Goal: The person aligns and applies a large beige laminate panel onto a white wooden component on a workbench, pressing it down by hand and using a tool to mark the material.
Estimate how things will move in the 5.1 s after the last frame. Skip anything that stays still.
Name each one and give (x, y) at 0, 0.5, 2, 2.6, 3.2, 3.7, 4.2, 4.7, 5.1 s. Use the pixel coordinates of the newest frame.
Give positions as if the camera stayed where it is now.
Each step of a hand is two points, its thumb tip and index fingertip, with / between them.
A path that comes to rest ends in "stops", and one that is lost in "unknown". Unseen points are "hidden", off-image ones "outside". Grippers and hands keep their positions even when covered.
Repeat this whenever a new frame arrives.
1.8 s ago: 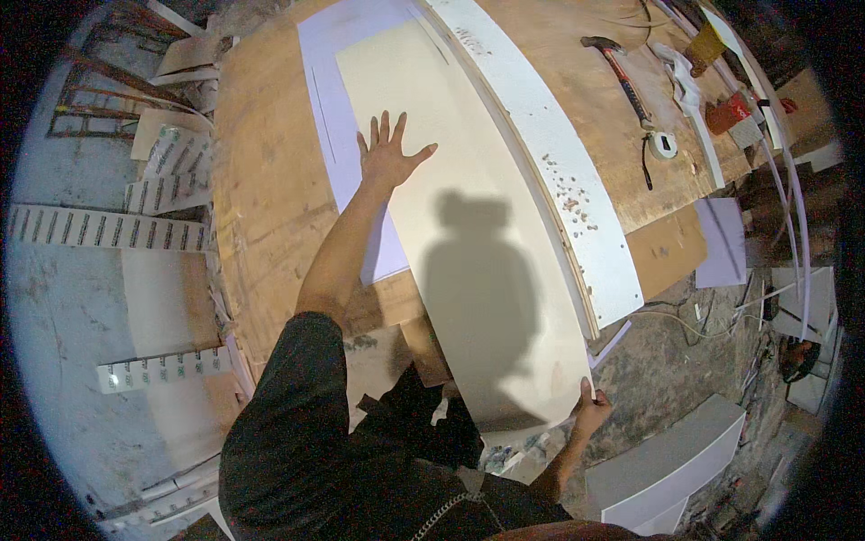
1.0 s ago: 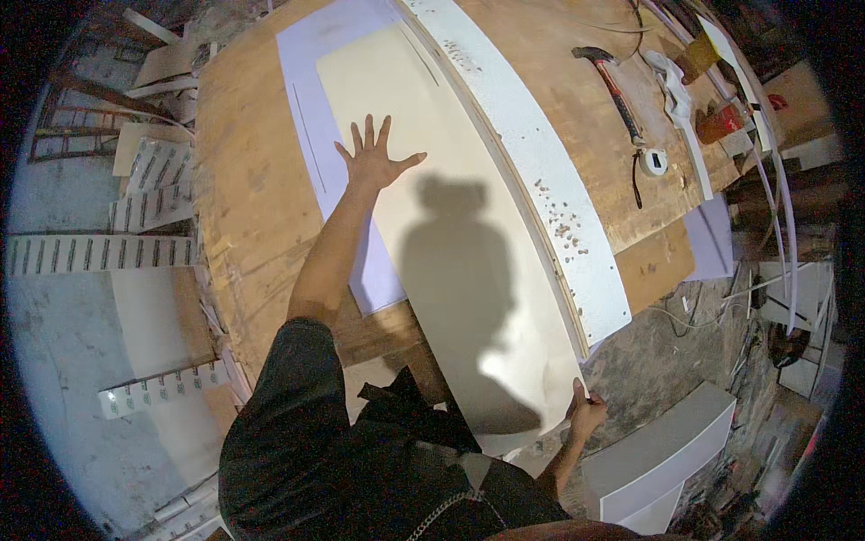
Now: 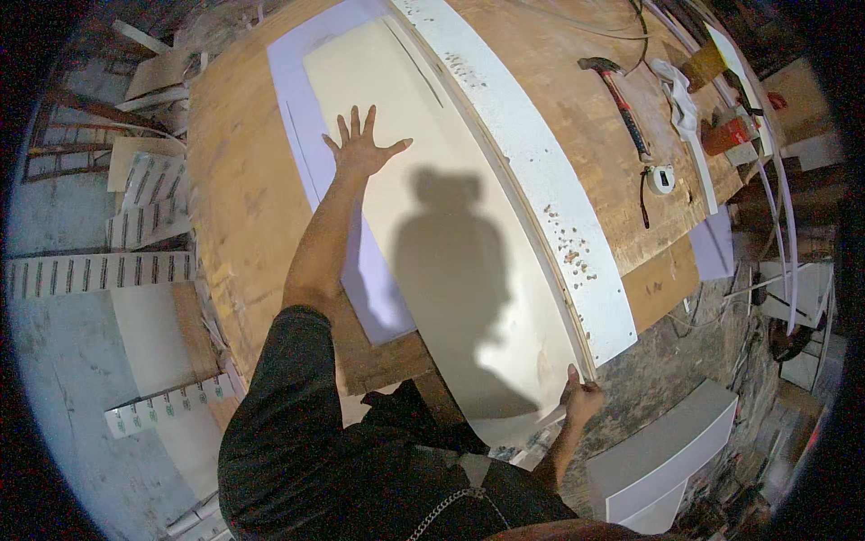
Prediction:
large beige laminate sheet: (438, 219) (438, 206) (438, 211) (435, 197) (443, 220) (446, 225) (435, 207) (429, 191) (437, 196)
right hand: (572, 367)/(575, 391) (571, 383)/(576, 386) (576, 386)/(578, 388) (569, 362)/(586, 375) (562, 360)/(579, 363) (577, 394)/(576, 408) (575, 375)/(586, 393) (569, 353)/(606, 360) (564, 351)/(600, 356)

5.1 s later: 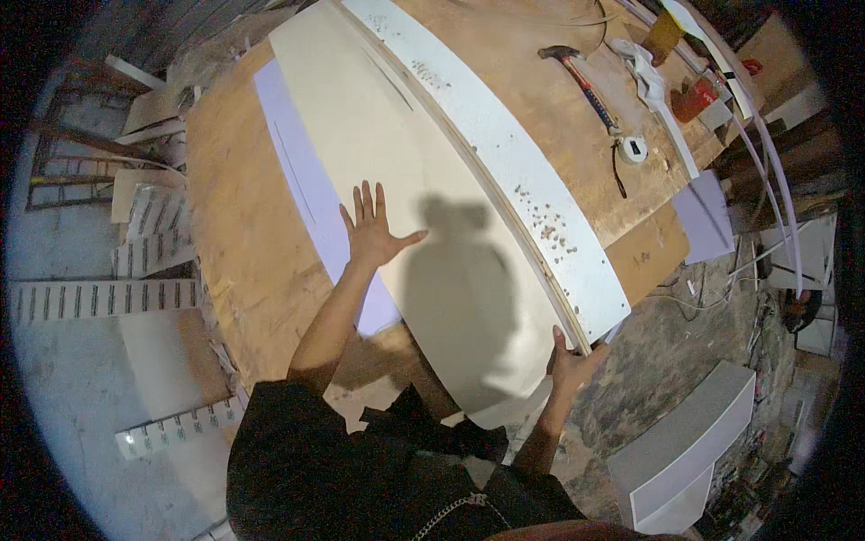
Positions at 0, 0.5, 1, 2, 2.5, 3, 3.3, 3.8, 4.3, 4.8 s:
large beige laminate sheet: (416, 192) (430, 218) (424, 210) (418, 214) (420, 217) (422, 205) (415, 198) (412, 202) (427, 223) (424, 219)
right hand: (559, 335)/(598, 337) (569, 383)/(575, 381) (571, 367)/(581, 382) (558, 337)/(591, 343) (572, 382)/(579, 384) (569, 358)/(580, 365) (565, 343)/(605, 342) (568, 367)/(575, 374) (567, 361)/(588, 363) (573, 374)/(579, 382)

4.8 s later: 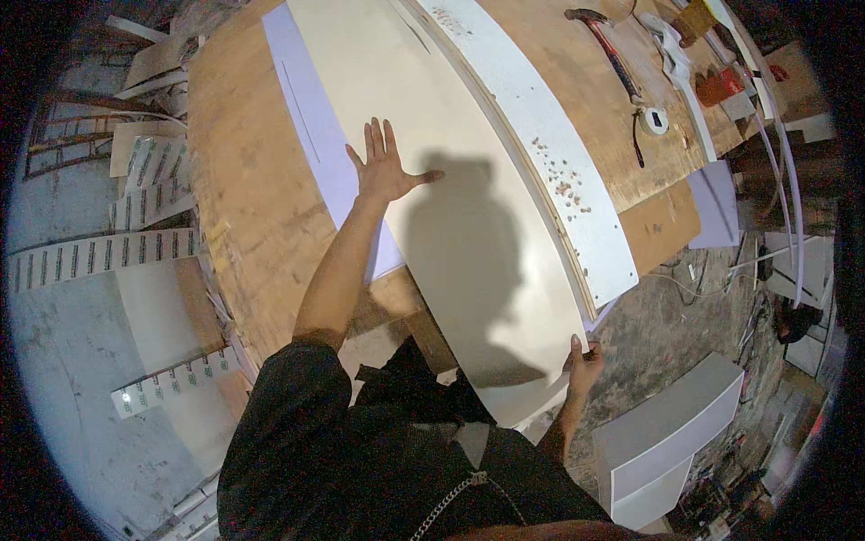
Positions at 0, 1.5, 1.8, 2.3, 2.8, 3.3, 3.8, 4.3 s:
large beige laminate sheet: (432, 165) (456, 162) (437, 190) (452, 188) (426, 149) (414, 140) (403, 116) (396, 98)
left hand: (441, 182)/(381, 124) (414, 150)/(362, 107) (429, 207)/(379, 147) (435, 202)/(387, 143) (424, 165)/(377, 108) (419, 150)/(368, 98) (401, 112)/(354, 69) (395, 96)/(349, 57)
right hand: (573, 338)/(579, 347) (572, 321)/(576, 330) (563, 339)/(568, 342) (538, 371)/(541, 365) (532, 361)/(546, 356) (521, 357)/(542, 363) (501, 323)/(508, 326) (490, 307)/(492, 322)

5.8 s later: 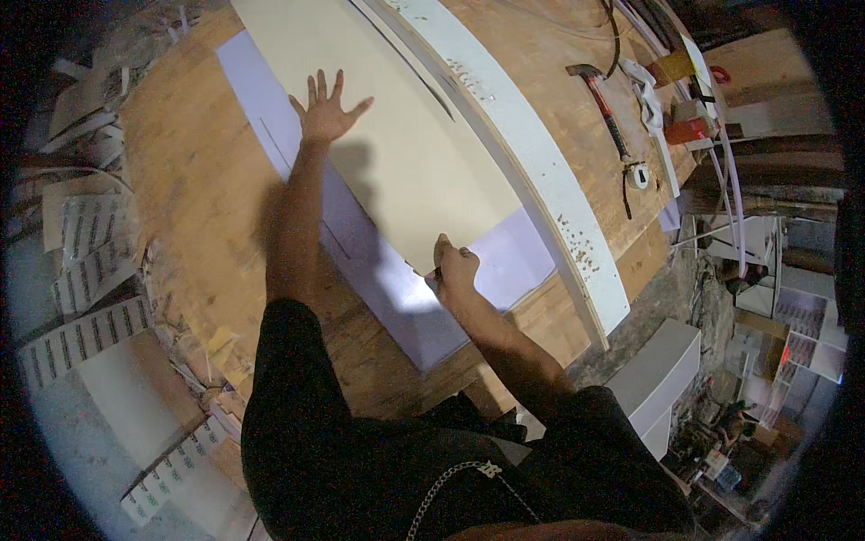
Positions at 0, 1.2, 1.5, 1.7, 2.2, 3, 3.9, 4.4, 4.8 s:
large beige laminate sheet: (381, 108) (359, 83) (355, 77) (351, 73) (344, 66) (336, 62) (309, 65) (319, 80) (297, 76)
narrow beige laminate strip: hidden hidden hidden hidden (400, 48) (400, 48) (400, 48) (388, 15) (365, 5)
left hand: (372, 104)/(338, 72) (387, 148)/(339, 89) (378, 137)/(333, 79) (372, 130)/(327, 76) (361, 117)/(319, 63) (348, 109)/(312, 59) (336, 22)/(328, 23) (367, 19)/(365, 6) (350, 3)/outside
right hand: (442, 237)/(439, 242) (417, 204)/(399, 216) (409, 191)/(390, 205) (402, 183)/(384, 197) (387, 166)/(372, 178) (368, 152)/(357, 169) (350, 199)/(359, 222) (350, 204)/(351, 233) (336, 202)/(338, 228)

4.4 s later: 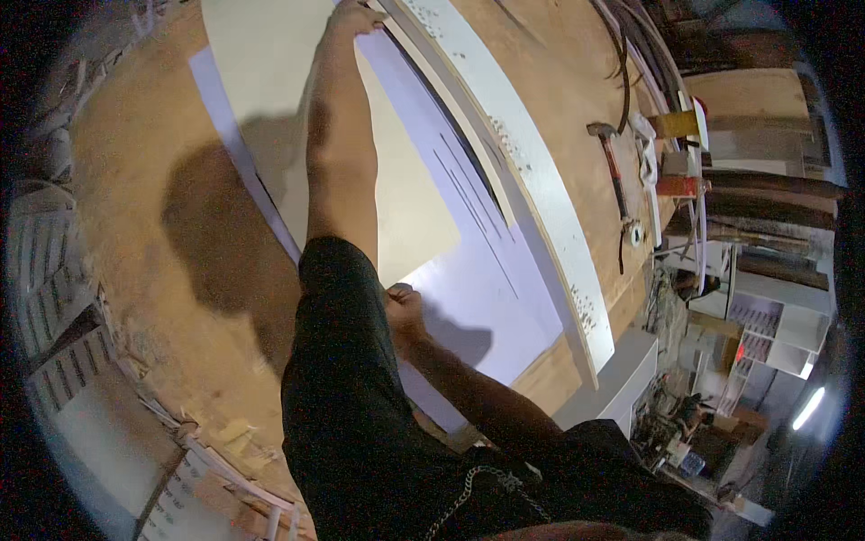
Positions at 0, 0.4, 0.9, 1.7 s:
large beige laminate sheet: (324, 122) (302, 117) (317, 116) (303, 101)
narrow beige laminate strip: (403, 41) (381, 25) outside outside
left hand: (366, 35)/(365, 18) (351, 13)/(354, 4) outside (260, 163)/(228, 154)
right hand: (368, 281)/(369, 310) (357, 284)/(363, 313) (359, 279)/(363, 303) (344, 265)/(341, 278)

